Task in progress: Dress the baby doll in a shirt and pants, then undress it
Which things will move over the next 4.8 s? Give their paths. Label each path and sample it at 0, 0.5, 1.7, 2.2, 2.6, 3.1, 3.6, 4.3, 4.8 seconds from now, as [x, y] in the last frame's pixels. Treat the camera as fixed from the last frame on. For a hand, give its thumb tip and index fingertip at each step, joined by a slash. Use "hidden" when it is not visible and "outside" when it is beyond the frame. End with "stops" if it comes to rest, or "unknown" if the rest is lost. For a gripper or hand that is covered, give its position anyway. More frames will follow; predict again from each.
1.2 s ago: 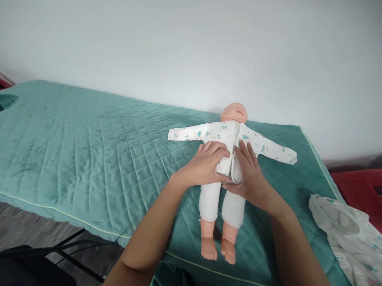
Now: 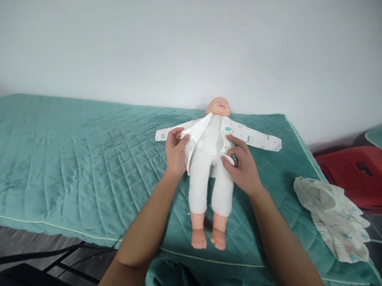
white printed baby shirt: [230, 133] [252, 156] [266, 185] stops
white printed baby pants: [333, 216] [333, 216] [325, 207] [279, 237] hidden hidden hidden hidden hidden
left hand: [189, 136]/[184, 132] [161, 142]/[158, 140] [185, 172]/[185, 171] [206, 231]/[210, 212] outside unknown
right hand: [224, 159]/[229, 161] [277, 157]/[281, 162] [322, 221]/[333, 204] [309, 247]/[286, 220] unknown

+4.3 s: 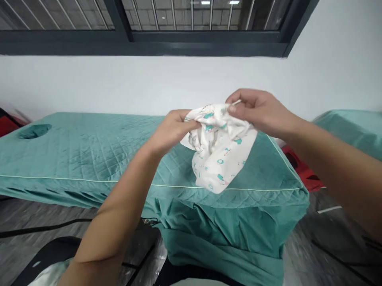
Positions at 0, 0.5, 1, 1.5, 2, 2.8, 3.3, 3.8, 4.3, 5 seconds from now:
white printed baby pants: [220, 146] [210, 145] [207, 146] [208, 152] [211, 155] [213, 175] [213, 178] [215, 173] [218, 165] [215, 159]
left hand: [201, 123]/[203, 128] [218, 143]/[212, 146] [210, 133]/[213, 139] [212, 137]/[216, 140] [212, 135]/[214, 133] [219, 161]/[218, 161] [221, 169]/[221, 168] [227, 161]/[226, 159] [221, 160]/[222, 151] [221, 145]/[221, 142]
right hand: [224, 114]/[224, 112] [220, 109]/[222, 119] [213, 131]/[210, 133] [211, 146]/[209, 150] [213, 152]/[208, 152] [219, 172]/[217, 168] [221, 172]/[219, 172] [227, 165]/[224, 162] [234, 158]/[232, 155] [231, 152]/[231, 154]

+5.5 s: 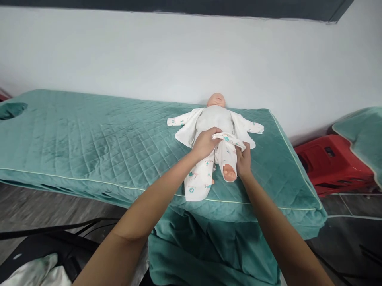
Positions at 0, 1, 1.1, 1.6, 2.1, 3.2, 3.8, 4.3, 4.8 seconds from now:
white printed baby pants: [213, 160] [206, 160] [207, 159] [210, 161] [205, 162] [206, 161] [210, 159] [211, 156] [213, 157]
left hand: [220, 139]/[224, 136] [205, 142]/[206, 135] [206, 144]/[207, 137] [212, 153]/[212, 148] [201, 136]/[202, 138] [203, 141]/[200, 140] [206, 147]/[208, 145] [206, 144]/[209, 140] [208, 152]/[210, 148]
right hand: [237, 145]/[238, 145] [207, 138]/[212, 136] [211, 136]/[215, 133] [214, 132]/[215, 131] [205, 150]/[200, 139] [205, 156]/[203, 153] [208, 142]/[207, 141] [210, 146]/[204, 139] [210, 143]/[213, 142]

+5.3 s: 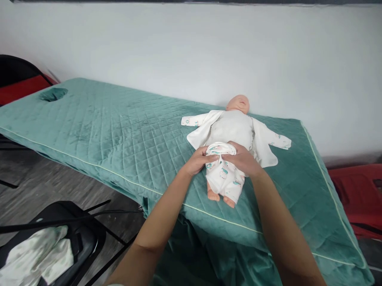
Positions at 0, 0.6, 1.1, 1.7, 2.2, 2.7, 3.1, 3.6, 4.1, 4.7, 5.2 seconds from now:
white printed baby pants: [224, 171] [228, 184] [224, 189] [220, 185] [219, 181] [217, 174] [221, 171] [222, 172] [222, 172] [220, 170] [221, 169]
left hand: [220, 158]/[221, 155] [225, 189]/[227, 191] [215, 209]/[216, 201] [203, 195]/[205, 195] [203, 167]/[202, 170] [207, 148]/[209, 145] [204, 155]/[201, 160] [207, 170]/[202, 176] [207, 169]/[205, 166] [203, 160]/[203, 156] [204, 157]/[206, 152]
right hand: [220, 155]/[224, 153] [224, 169]/[222, 168] [222, 174]/[221, 173] [220, 176]/[220, 172] [217, 175]/[218, 168] [220, 167]/[219, 163] [222, 156]/[224, 158] stops

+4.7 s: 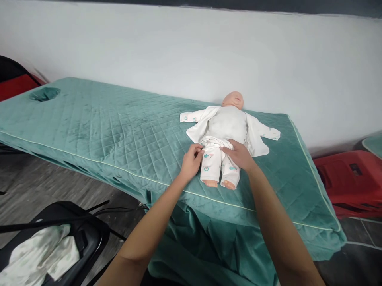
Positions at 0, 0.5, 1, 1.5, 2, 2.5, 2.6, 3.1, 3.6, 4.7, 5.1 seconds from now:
white printed baby shirt: [254, 133] [254, 133] [254, 133] [252, 132] [256, 133] [256, 134] [256, 133] [255, 121] stops
left hand: [202, 151]/[202, 148] [204, 148]/[205, 145] [196, 141]/[197, 140] [194, 128]/[189, 129] [184, 123]/[182, 124] [182, 127]/[182, 127] [183, 129]/[183, 128] [203, 142]/[206, 143] [205, 137]/[206, 138] [224, 146]/[224, 147] [218, 130]/[215, 134]
right hand: [221, 147]/[223, 149] [222, 146]/[224, 148] [245, 143]/[242, 145] [260, 142]/[262, 143] [267, 145]/[272, 146] [266, 150]/[272, 145] [266, 151]/[273, 143] [244, 150]/[240, 149] [241, 151]/[243, 155] [234, 156]/[236, 155] [239, 140]/[240, 143]

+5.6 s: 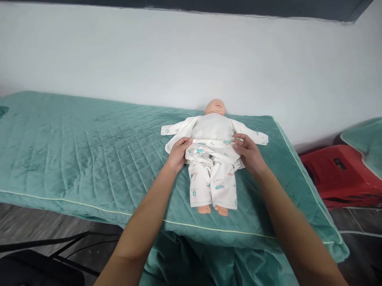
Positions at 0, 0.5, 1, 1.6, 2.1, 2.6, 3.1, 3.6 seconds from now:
left hand: [195, 140]/[192, 144] [194, 141]/[193, 142] [196, 153]/[197, 143] [194, 144]/[194, 141] [196, 151]/[197, 148] [198, 147]/[199, 142] [198, 147]/[200, 143] [196, 147]/[200, 136]
right hand: [234, 146]/[234, 137] [237, 143]/[241, 140] [233, 155]/[235, 149] [236, 147]/[239, 146] [230, 147]/[230, 152] [233, 147]/[231, 152] [233, 148]/[233, 152] [232, 153]/[230, 150]

